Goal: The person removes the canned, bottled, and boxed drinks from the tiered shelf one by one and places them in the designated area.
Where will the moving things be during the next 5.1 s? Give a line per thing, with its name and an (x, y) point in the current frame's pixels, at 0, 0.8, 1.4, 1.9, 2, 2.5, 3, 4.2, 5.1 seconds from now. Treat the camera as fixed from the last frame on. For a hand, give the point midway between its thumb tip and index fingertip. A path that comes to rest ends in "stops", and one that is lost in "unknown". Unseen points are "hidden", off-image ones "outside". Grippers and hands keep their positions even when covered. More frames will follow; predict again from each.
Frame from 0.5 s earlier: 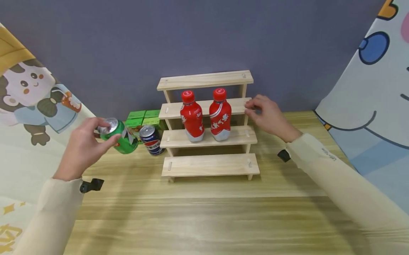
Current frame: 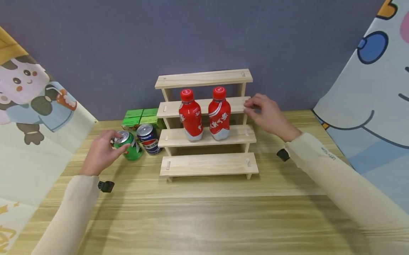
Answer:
red drink bottle: (191, 117) (191, 117) (191, 117) (190, 117) (187, 116) (156, 123) (138, 149) (143, 148) (143, 148)
left hand: (125, 144) (131, 127) (188, 108) (190, 107) (187, 107) (155, 117) (134, 144) (139, 135) (207, 112)

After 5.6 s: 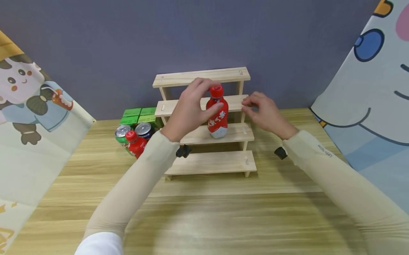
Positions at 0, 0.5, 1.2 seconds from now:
red drink bottle with white stripe: (217, 114) (216, 114) (153, 95)
left hand: (223, 95) (217, 94) (139, 69)

